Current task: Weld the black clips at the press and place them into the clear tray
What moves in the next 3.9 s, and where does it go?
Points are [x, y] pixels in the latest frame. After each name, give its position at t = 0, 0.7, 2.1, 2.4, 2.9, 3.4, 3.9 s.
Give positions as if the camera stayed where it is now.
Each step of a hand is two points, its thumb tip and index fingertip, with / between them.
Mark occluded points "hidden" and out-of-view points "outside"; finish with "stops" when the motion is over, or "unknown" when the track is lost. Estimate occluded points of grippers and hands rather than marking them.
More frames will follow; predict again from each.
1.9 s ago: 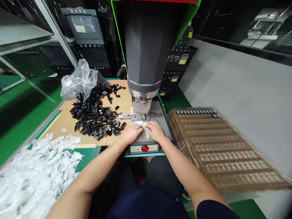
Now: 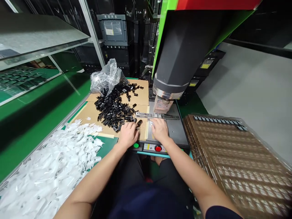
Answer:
black clip: hidden [139, 132] [157, 117] stops
black clip: hidden [152, 132] [160, 117] stops
left hand: [139, 131]/[139, 127] [138, 134]/[138, 133] [158, 120]/[157, 116] [149, 136]/[150, 128] [135, 144]/[140, 134] [139, 145]/[140, 135] [128, 129]/[127, 126]
right hand: [153, 126]/[150, 120] [154, 132]/[150, 132] [160, 119]/[159, 115] [174, 135]/[172, 128] [183, 150]/[181, 140] [174, 137]/[173, 134] [170, 131]/[169, 127]

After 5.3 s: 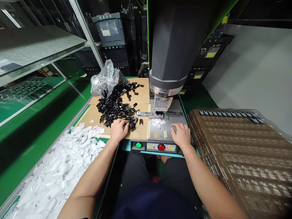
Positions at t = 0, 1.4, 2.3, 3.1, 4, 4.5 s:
black clip: [158, 113] [158, 113] hidden [160, 135] [157, 136] [158, 137]
black clip: [162, 113] [162, 113] [165, 114] [165, 135] [168, 136] [168, 137]
left hand: [128, 124]/[128, 123] [138, 122]/[137, 122] unknown
right hand: [173, 129]/[172, 126] [173, 128]/[171, 125] [163, 115]/[162, 113] [163, 139]/[163, 132] [168, 136]/[167, 131] [168, 137]/[165, 131]

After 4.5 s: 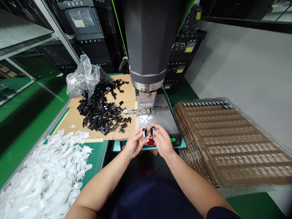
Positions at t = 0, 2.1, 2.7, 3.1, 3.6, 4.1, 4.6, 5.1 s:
black clip: [145, 132] [224, 107] [219, 107] stops
black clip: [153, 131] [227, 107] [225, 107] stops
right hand: [155, 130]/[152, 125] [224, 110]/[228, 106] [223, 110]/[225, 107] [215, 107]/[213, 105] [153, 121]/[149, 119] [148, 121]/[147, 122] [153, 120]/[152, 119] [152, 112]/[150, 109]

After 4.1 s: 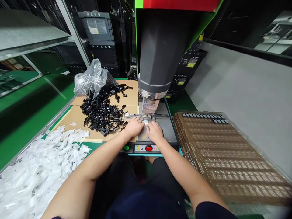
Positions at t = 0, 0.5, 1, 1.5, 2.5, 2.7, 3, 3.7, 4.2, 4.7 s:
black clip: hidden hidden hidden hidden [125, 131] [127, 132] [130, 134] [146, 116] stops
black clip: hidden hidden hidden hidden [128, 128] [130, 130] [139, 128] [149, 116] stops
left hand: [143, 127]/[142, 127] [141, 127]/[143, 126] [143, 119]/[146, 118] [144, 122]/[147, 116] [126, 136]/[125, 136] [127, 137]/[128, 137] [131, 137]/[131, 137] [146, 118]/[147, 116] [134, 142]/[138, 133] [126, 146]/[131, 136]
right hand: [148, 127]/[146, 128] [153, 126]/[152, 126] [153, 119]/[151, 116] [150, 122]/[148, 115] [128, 133]/[127, 132] [131, 133]/[130, 132] [141, 130]/[139, 128] [149, 118]/[148, 115] [165, 137]/[163, 130] [172, 147]/[167, 137]

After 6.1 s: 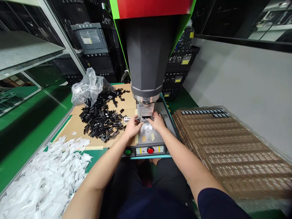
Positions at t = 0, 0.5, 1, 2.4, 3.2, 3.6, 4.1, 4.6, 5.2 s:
black clip: [144, 118] [143, 117] [144, 136] [142, 139] [142, 140] [143, 140] [143, 142] [143, 141] [150, 134]
black clip: [151, 117] [151, 116] [148, 135] [149, 138] [150, 137] [150, 138] [150, 139] [153, 136] [155, 136]
left hand: [143, 123]/[139, 116] [146, 120]/[145, 118] [146, 141]/[144, 135] [141, 139]/[143, 134] [142, 139]/[143, 135] [142, 140]/[143, 135] [142, 142]/[144, 136] [142, 140]/[142, 136] [152, 136]/[149, 135]
right hand: [149, 119]/[150, 113] [148, 118]/[149, 114] [147, 139]/[148, 133] [150, 138]/[149, 132] [150, 138]/[153, 136] [150, 139]/[153, 138] [150, 144]/[153, 143] [152, 139]/[152, 134] [152, 139]/[151, 134]

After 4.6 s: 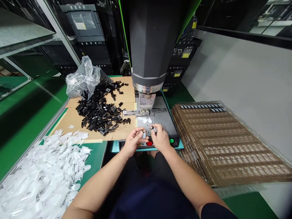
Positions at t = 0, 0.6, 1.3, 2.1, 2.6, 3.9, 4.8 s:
black clip: [144, 134] [151, 127] [143, 134] hidden hidden hidden hidden
black clip: [154, 129] [156, 129] [166, 113] [163, 113] stops
left hand: [143, 133]/[143, 129] [152, 129]/[150, 128] [142, 137]/[146, 133] [52, 99]/[44, 95] [147, 124]/[145, 121] [146, 116]/[146, 109] [126, 125]/[129, 124]
right hand: [152, 132]/[152, 127] [153, 132]/[152, 127] [164, 113]/[165, 111] [153, 122]/[152, 118] [151, 122]/[150, 120] [148, 116]/[144, 109] [135, 124]/[132, 124]

